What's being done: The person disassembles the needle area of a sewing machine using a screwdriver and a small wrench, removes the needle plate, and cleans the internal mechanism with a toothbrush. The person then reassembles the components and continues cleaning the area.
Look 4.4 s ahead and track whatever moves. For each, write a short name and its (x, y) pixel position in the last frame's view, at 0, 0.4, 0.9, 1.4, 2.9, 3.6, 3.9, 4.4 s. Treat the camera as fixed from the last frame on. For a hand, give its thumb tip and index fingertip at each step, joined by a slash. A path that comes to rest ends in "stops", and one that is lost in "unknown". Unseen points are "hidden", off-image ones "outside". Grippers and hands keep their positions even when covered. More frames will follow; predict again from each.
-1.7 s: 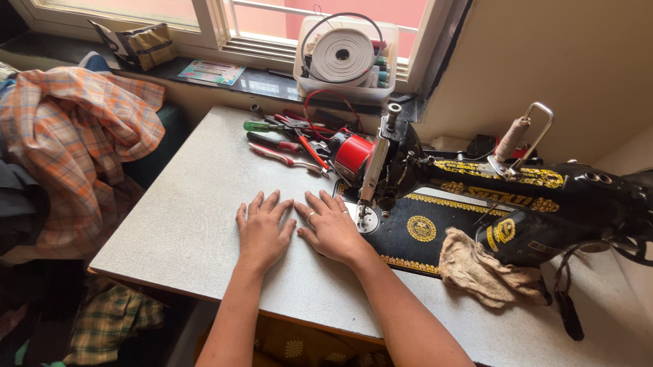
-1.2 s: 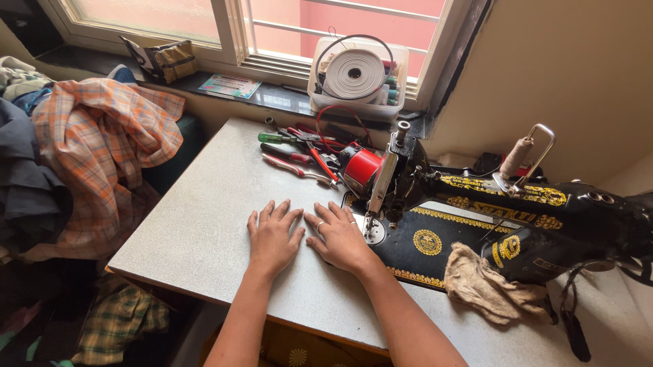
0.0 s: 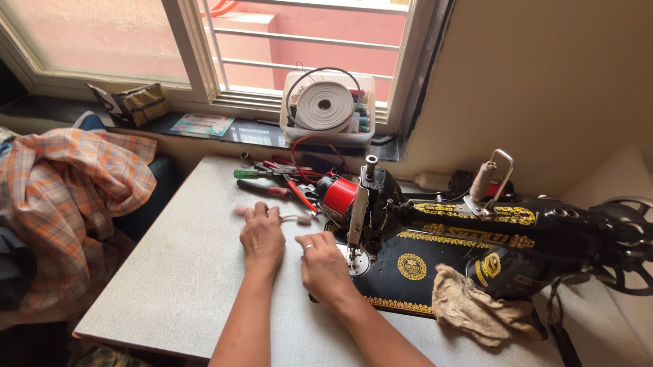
red and white toothbrush: (276, 216) (272, 220) (317, 252) hidden (305, 233) (307, 219) (309, 224) (310, 225)
left hand: (275, 217)/(276, 212) (271, 226)/(270, 223) (312, 256)/(317, 258) (297, 264)/(305, 257) (320, 252)/(298, 246) (319, 250)/(298, 233) stops
right hand: (306, 255)/(299, 238) (284, 278)/(275, 273) (365, 309)/(361, 302) (386, 239)/(393, 244) (370, 263)/(384, 259) (373, 258)/(387, 257) (372, 257)/(387, 257) (378, 255)/(386, 254)

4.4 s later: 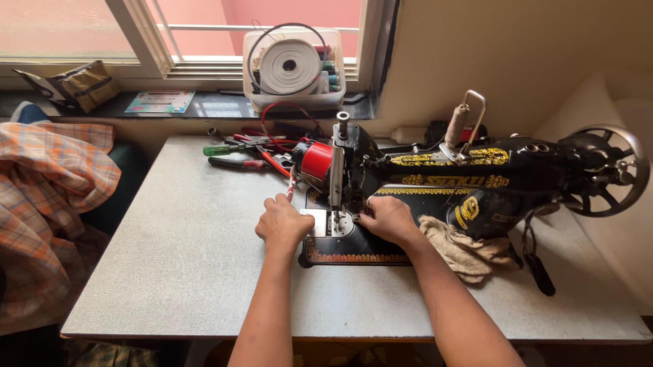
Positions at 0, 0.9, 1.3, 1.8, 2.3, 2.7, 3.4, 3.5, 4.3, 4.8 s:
red and white toothbrush: (290, 194) (301, 221) (306, 234) (312, 238) (313, 252) (310, 247) (286, 220) (285, 216) (280, 206) (280, 231)
square metal slide plate: (314, 222) (301, 219) stops
left hand: (306, 220)/(283, 206) (286, 229)/(289, 211) (308, 241)/(306, 233) (307, 254)/(309, 238) (308, 270)/(310, 250) (308, 263)/(310, 240) (281, 220)/(296, 216) (276, 218)/(294, 215) (286, 211)/(292, 205) (275, 237)/(289, 226)

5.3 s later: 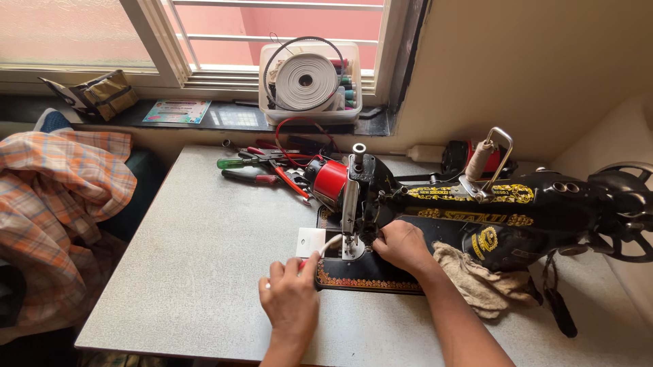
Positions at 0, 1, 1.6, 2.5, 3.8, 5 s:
red and white toothbrush: (304, 263) (306, 283) (266, 276) (288, 268) (250, 249) (241, 245)
left hand: (301, 272)/(312, 255) (303, 288)/(311, 277) (261, 287)/(271, 269) (279, 276)/(296, 260) (252, 252)/(255, 243) (322, 202)/(326, 202)
right hand: (376, 239)/(384, 243) (375, 240)/(385, 244) (375, 241)/(387, 244) (378, 240)/(388, 242) (382, 240)/(387, 241) (376, 232)/(385, 228)

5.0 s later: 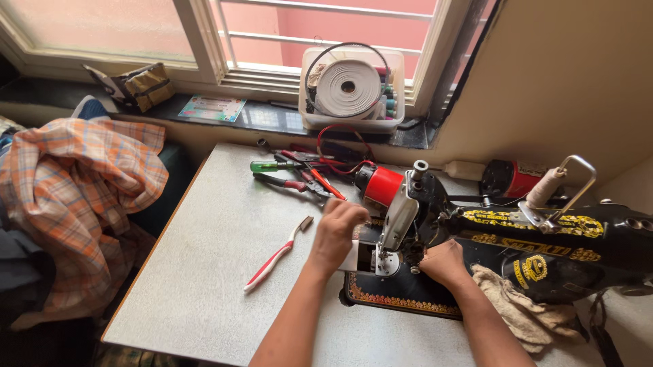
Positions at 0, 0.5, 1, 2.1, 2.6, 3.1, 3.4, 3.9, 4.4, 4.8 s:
flat metal multi-wrench with screwdriver shaft: hidden (300, 205) (339, 214) (329, 205) (335, 183) (346, 179) stops
left hand: (361, 215)/(365, 216) (265, 198)/(269, 192) (348, 209)/(354, 200) (334, 207)/(335, 191) (335, 183)/(344, 178) (337, 185)/(353, 174) (338, 181)/(351, 175) (340, 176)/(359, 175) (345, 171)/(351, 174) (345, 173)/(350, 176)
right hand: (409, 249)/(417, 245) (416, 249)/(422, 254) (416, 249)/(425, 259) (422, 196)/(425, 174) (422, 160)/(402, 171) (419, 164)/(401, 176) (418, 164)/(399, 175) (402, 166)/(387, 175) (402, 181)/(389, 180) (403, 181)/(389, 182)

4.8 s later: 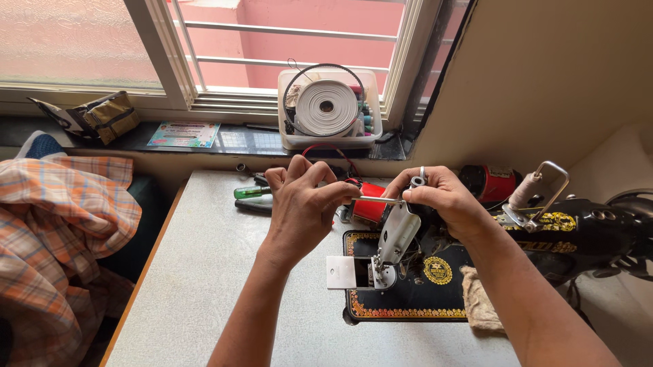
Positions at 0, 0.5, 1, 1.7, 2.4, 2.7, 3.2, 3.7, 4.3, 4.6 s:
flat metal multi-wrench with screwdriver shaft: (353, 198) (352, 199) (358, 193) (361, 201) (368, 199) (374, 210) (380, 202) (357, 200) stops
left hand: (352, 194)/(357, 197) (352, 200)/(355, 200) (347, 186)/(358, 189) (358, 193)/(359, 202) (340, 188)/(356, 203) (361, 202)/(368, 199) (365, 192)/(365, 203) (365, 198)/(373, 198) (358, 196)/(371, 194) (359, 201)/(373, 192)
right hand: (408, 198)/(393, 199) (407, 197)/(391, 199) (394, 192)/(390, 201) (394, 206)/(392, 200) (405, 193)/(396, 193) (400, 200)/(396, 199) (413, 181)/(401, 191) stops

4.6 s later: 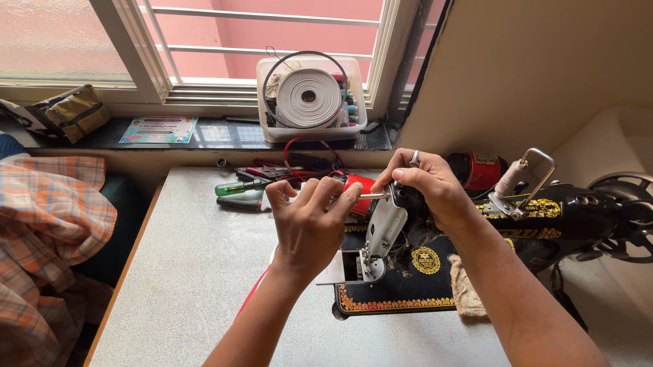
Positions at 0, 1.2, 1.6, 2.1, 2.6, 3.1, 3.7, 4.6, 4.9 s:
flat metal multi-wrench with screwdriver shaft: (335, 198) (248, 250) (254, 243) stops
green-handled screwdriver: (250, 187) (250, 187) (250, 187) (250, 187) (250, 187) (250, 187) (250, 187) (219, 210) (220, 204)
left hand: (343, 195)/(356, 186) (276, 224)/(271, 225) (347, 204)/(343, 198) (386, 193)/(383, 187) (389, 188)/(381, 187) (311, 199)/(305, 184) (252, 230)/(252, 221) (201, 218)/(209, 206) (215, 197)/(228, 181)
right hand: (398, 172)/(387, 181) (400, 173)/(390, 175) (396, 169)/(393, 174) (396, 166)/(388, 170) (395, 168)/(385, 167) (395, 169)/(387, 171) (397, 168)/(387, 177) stops

